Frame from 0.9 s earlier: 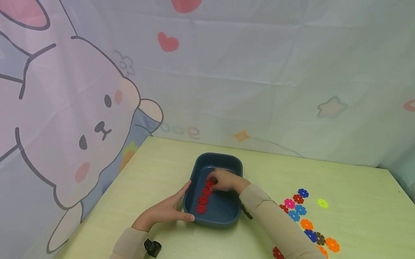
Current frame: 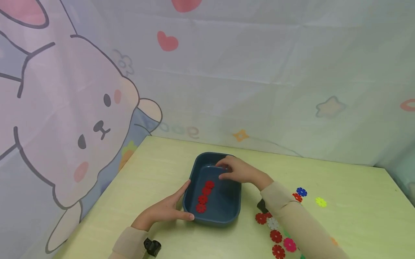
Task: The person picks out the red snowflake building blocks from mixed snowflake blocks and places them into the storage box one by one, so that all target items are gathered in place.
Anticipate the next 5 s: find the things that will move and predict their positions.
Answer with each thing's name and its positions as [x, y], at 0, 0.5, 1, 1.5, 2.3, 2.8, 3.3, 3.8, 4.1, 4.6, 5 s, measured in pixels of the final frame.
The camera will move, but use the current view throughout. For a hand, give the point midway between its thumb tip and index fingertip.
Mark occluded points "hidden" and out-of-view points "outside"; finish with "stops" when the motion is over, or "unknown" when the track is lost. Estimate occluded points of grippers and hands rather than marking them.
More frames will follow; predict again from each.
right hand: [216, 170] [254, 176] [269, 190] [272, 201] [272, 204] [273, 204] stops

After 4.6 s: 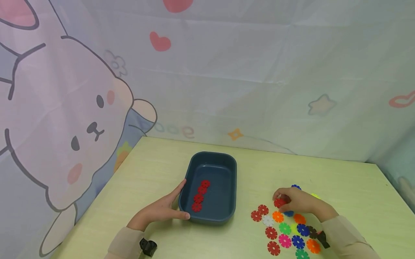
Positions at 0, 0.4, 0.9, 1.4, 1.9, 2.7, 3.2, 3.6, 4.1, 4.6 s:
red snowflake block: [279, 203] [280, 204] [277, 200] [264, 185] [240, 177] [213, 170] [208, 171] [207, 171] [208, 173] [209, 175]
right hand: [270, 202] [271, 202] [268, 199] [257, 184] [235, 176] [210, 170] [204, 170] [204, 170] [205, 172] [206, 174]

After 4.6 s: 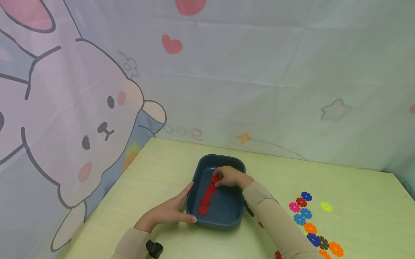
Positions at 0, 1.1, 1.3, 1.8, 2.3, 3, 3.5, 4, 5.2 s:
right hand: [213, 178] [214, 167] [223, 164] [252, 177] [256, 196] [255, 213] stops

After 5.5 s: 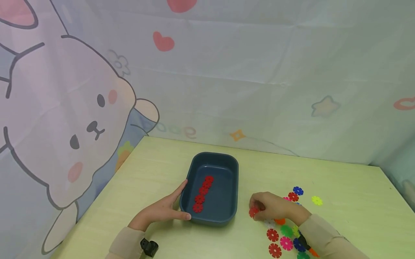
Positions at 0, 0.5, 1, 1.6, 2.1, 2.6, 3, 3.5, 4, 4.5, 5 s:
red snowflake block: [254, 212] [255, 212] [255, 211] [255, 211] [256, 212] [255, 212] [254, 205] [242, 189] [218, 193] [208, 200] [208, 205]
right hand: [248, 209] [248, 208] [248, 209] [248, 209] [248, 210] [248, 210] [248, 201] [236, 188] [215, 191] [207, 197] [206, 201]

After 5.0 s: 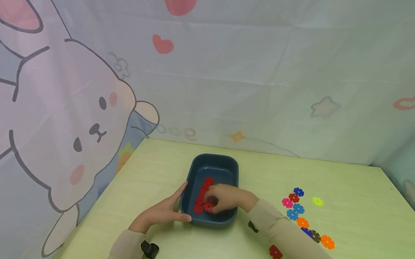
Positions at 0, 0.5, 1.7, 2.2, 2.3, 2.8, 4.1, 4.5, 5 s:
right hand: [207, 202] [207, 207] [225, 195] [249, 198] [251, 199] [257, 204] stops

